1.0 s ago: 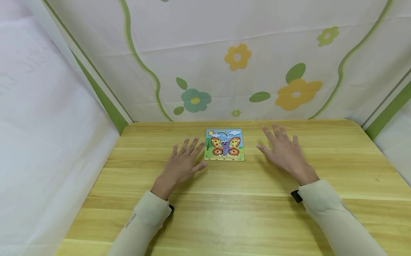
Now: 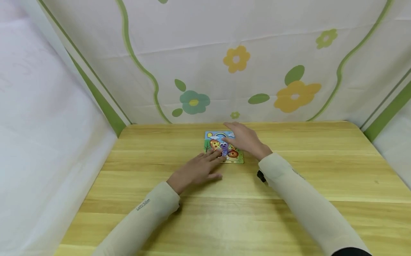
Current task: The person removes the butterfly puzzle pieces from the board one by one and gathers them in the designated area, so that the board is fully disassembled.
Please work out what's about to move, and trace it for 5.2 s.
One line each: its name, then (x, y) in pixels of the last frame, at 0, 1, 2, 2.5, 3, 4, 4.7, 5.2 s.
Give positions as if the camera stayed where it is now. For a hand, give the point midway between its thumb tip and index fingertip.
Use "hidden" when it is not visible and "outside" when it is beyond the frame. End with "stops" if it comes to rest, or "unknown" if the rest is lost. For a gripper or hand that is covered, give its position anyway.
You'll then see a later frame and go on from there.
right hand: (223, 132) (210, 136) stops

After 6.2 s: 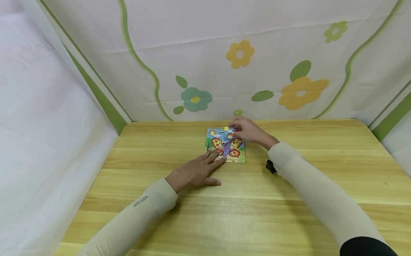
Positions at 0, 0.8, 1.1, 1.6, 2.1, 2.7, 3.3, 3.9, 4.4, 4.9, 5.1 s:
sun puzzle piece: (230, 131) (256, 129) (261, 130) (264, 130) stops
right hand: (230, 131) (258, 129) (265, 129) (266, 130) (267, 130) (268, 130) (268, 130) (267, 131) (265, 129) (250, 127) (242, 129)

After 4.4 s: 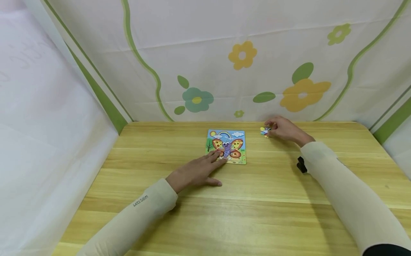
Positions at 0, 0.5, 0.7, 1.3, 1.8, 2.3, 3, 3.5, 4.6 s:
right hand: (267, 130) (252, 128) (243, 130) (227, 138) stops

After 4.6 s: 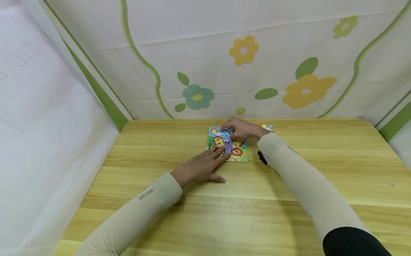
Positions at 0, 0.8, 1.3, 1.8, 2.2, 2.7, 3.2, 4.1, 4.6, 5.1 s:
rainbow puzzle piece: (225, 133) (225, 132) (229, 131) (253, 127) (272, 126) (286, 128) stops
right hand: (225, 136) (225, 134) (229, 131) (254, 126) (274, 126) (289, 128) (290, 129) (286, 129) (257, 131) (240, 136)

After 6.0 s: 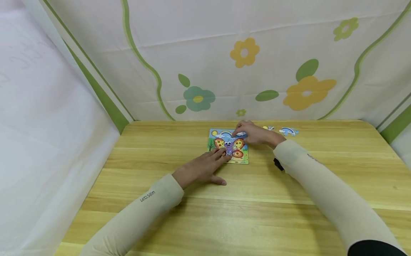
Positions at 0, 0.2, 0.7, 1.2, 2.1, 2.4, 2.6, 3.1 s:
cloud puzzle piece: (240, 135) (240, 135) (240, 135) (240, 134) (241, 135) (243, 134) (248, 132) (260, 128)
right hand: (237, 140) (237, 140) (237, 140) (238, 139) (237, 139) (240, 136) (244, 135) (259, 127)

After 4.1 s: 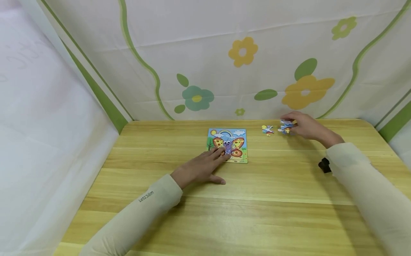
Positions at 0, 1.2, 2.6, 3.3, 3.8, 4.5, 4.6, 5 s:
cloud puzzle piece: (287, 126) (309, 131) stops
right hand: (288, 124) (311, 130) (305, 126) (250, 128) (226, 138) (219, 143) stops

